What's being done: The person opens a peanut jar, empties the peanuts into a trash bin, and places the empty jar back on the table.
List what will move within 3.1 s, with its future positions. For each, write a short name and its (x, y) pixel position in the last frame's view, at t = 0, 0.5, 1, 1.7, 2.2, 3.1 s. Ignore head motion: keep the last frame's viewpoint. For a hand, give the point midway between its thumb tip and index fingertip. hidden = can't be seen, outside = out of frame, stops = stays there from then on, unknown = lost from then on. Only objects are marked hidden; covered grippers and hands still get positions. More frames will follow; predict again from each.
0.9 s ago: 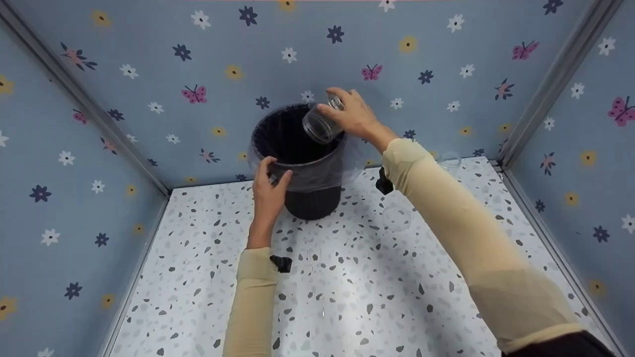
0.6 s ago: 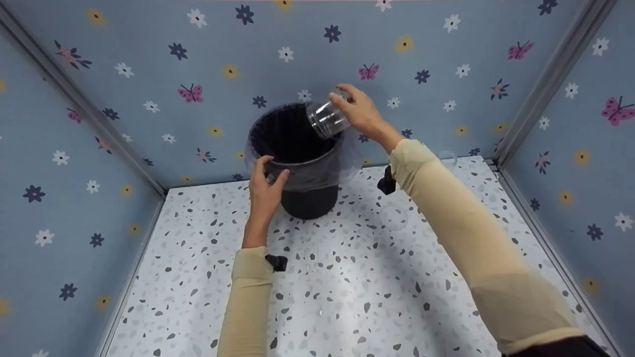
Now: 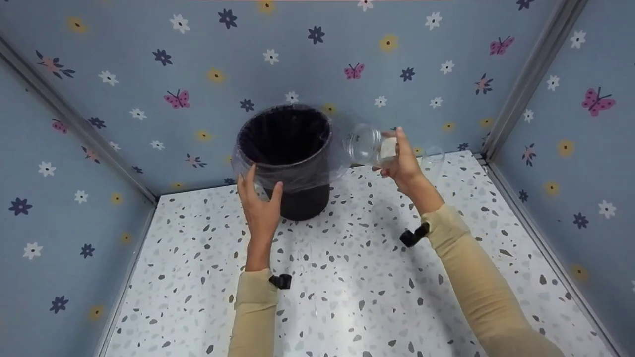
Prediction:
clear plastic jar: (373, 147) (380, 190) (367, 202) (360, 187) (366, 173) (368, 178)
left hand: (261, 171) (309, 206) (349, 217) (345, 196) (356, 176) (361, 180)
right hand: (381, 127) (387, 174) (372, 187) (384, 217) (396, 246) (394, 256)

